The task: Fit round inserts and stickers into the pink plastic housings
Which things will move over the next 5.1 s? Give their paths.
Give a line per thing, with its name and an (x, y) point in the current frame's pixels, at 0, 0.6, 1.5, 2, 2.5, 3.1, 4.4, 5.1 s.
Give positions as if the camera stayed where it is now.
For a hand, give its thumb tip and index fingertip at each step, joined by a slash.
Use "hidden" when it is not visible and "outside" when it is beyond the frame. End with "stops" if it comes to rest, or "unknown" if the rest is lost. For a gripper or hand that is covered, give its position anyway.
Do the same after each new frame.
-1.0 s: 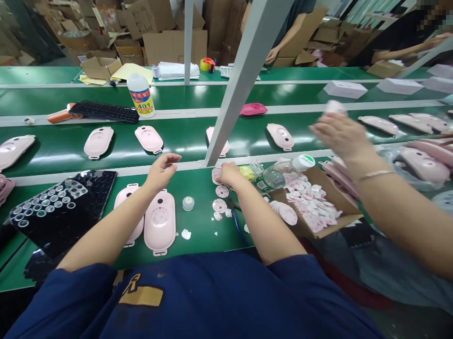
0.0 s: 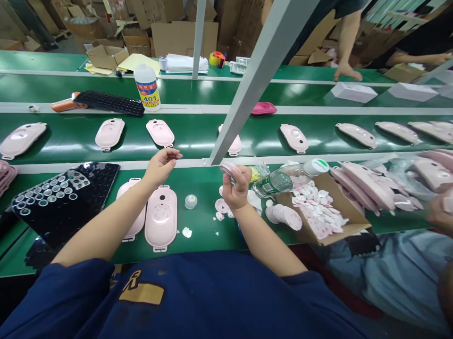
stack of round pink inserts: (229, 170) (212, 178) (201, 172) (198, 167) hidden hidden (213, 182) (215, 178)
left hand: (177, 163)/(178, 154) (179, 161)/(180, 155) (197, 150)/(211, 168) (202, 139)/(205, 153) (173, 136)/(180, 141) (192, 151)/(192, 151) (181, 152)/(183, 151) (180, 153)/(182, 151)
right hand: (218, 178)/(208, 170) (219, 184)/(209, 179) (207, 179)/(201, 162) (199, 170)/(195, 153) (215, 179)/(209, 172) (217, 179)/(208, 170) (218, 178)/(217, 170) (214, 183)/(215, 170)

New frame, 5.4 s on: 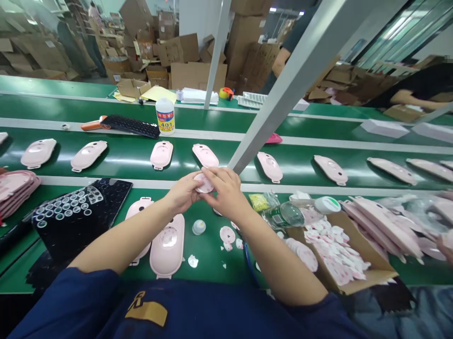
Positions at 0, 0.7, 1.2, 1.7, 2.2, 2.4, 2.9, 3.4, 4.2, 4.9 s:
stack of round pink inserts: (204, 184) (189, 179) (192, 183) (170, 175) (150, 182) (150, 181) (161, 177) (164, 168) (127, 171) (130, 179)
round pink patterned insert: hidden (214, 179) (208, 183) (216, 165) (220, 155) (223, 157) (225, 158) (209, 153) stops
left hand: (207, 181)/(210, 174) (195, 177)/(191, 170) (198, 181)/(193, 175) (173, 174)/(168, 166) (155, 179)/(152, 174) (155, 177)/(152, 173) (164, 176)/(162, 171) (170, 165)/(166, 163) (135, 164)/(130, 163) (132, 169)/(134, 170)
right hand: (204, 192)/(202, 171) (211, 177)/(210, 172) (205, 184)/(204, 179) unknown

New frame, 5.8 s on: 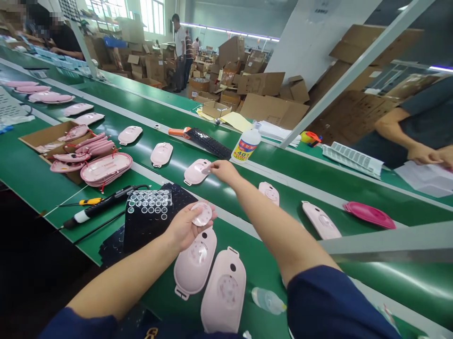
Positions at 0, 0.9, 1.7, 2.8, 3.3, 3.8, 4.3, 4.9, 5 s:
stack of round pink inserts: (201, 214) (193, 216) (188, 226) (191, 232) (224, 234) outside (262, 338) outside outside
round pink patterned insert: (206, 169) (206, 170) (212, 174) (226, 180) stops
left hand: (202, 206)/(205, 203) (196, 207)/(197, 204) (192, 217)/(194, 213) (193, 224)/(195, 217) (236, 240)/(235, 228) outside (239, 333)/(231, 312) (223, 315)/(222, 285) (223, 319)/(223, 288)
right hand: (211, 173)/(206, 172) (218, 184)/(204, 173) (221, 182)/(208, 175) (216, 177)/(221, 167) outside/(337, 324) outside outside outside/(244, 301) outside/(240, 297)

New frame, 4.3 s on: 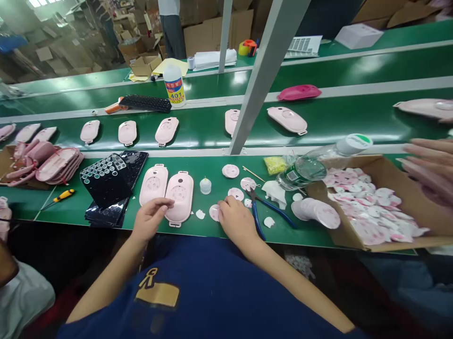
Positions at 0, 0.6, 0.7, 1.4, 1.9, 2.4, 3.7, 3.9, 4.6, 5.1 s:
pink oval plastic housing: (179, 198) (180, 198) (180, 197) (179, 197) (175, 208) (152, 216) (167, 209) (183, 206) (165, 194) (167, 193)
pink oval plastic housing: (154, 186) (154, 186) (154, 186) (155, 199) (173, 173) stops
small translucent glue bottle: (205, 186) (205, 186) (205, 186) (205, 186) (205, 186) (205, 186) (205, 186) (205, 186) (205, 186) (208, 202)
left hand: (167, 204)/(170, 201) (171, 207)/(172, 195) (171, 209)/(172, 196) (150, 197)/(144, 186) (129, 203)/(118, 177) (133, 218)/(153, 200) (147, 215)/(154, 194) (172, 217)/(173, 190) (162, 203)/(154, 189) (161, 210)/(153, 190)
right hand: (222, 209)/(219, 208) (190, 215)/(190, 197) (187, 215)/(187, 196) (178, 206)/(185, 183) (178, 204)/(184, 186) (168, 189)/(173, 177) (172, 214)/(176, 187) (183, 213)/(190, 186) (206, 193)/(217, 167) (202, 213)/(197, 190)

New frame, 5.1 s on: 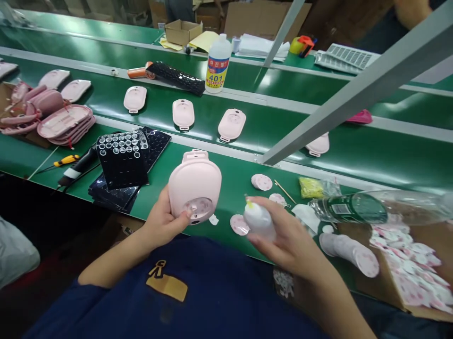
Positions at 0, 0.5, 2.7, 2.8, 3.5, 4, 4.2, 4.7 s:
pink oval plastic housing: (195, 190) (209, 199) (191, 199) (192, 198) (198, 194) (202, 192) (203, 191) (241, 214)
small translucent glue bottle: (259, 220) (250, 251) (242, 193) (235, 185) (234, 186) (234, 186) (234, 186) hidden
white cartoon-face decoration: hidden hidden hidden hidden hidden hidden outside (252, 225)
left hand: (190, 211)/(182, 184) (197, 228)/(196, 190) (202, 210)/(187, 183) unknown
right hand: (245, 230)/(244, 201) (247, 256)/(236, 226) (233, 201)/(241, 187) (226, 192)/(234, 180) outside/(443, 245) outside/(444, 242) outside (259, 240)/(247, 231)

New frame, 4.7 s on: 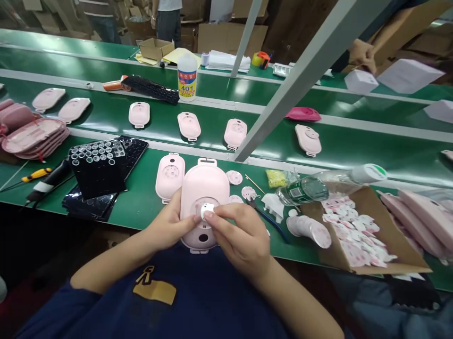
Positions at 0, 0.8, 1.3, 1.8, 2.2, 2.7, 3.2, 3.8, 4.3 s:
pink oval plastic housing: (205, 204) (189, 210) (193, 207) (196, 205) (195, 204) (196, 204) (197, 203) (199, 197) (186, 118)
white cartoon-face decoration: (207, 210) (190, 215) (194, 214) (196, 213) (196, 211) (198, 211) (197, 209) (195, 210) hidden
left hand: (203, 214)/(199, 185) (182, 225)/(184, 188) (187, 228)/(186, 186) (192, 236)/(183, 178) (191, 234)/(182, 178) (193, 232)/(185, 177) (194, 220)/(184, 177) (198, 214)/(190, 189) (193, 115)/(184, 109)
right hand: (215, 223)/(201, 214) (207, 223)/(221, 187) (194, 217)/(220, 176) (195, 217)/(221, 177) (193, 215)/(219, 176) (200, 213)/(220, 177) (205, 211)/(223, 178) (202, 220)/(232, 182) (242, 236)/(235, 219)

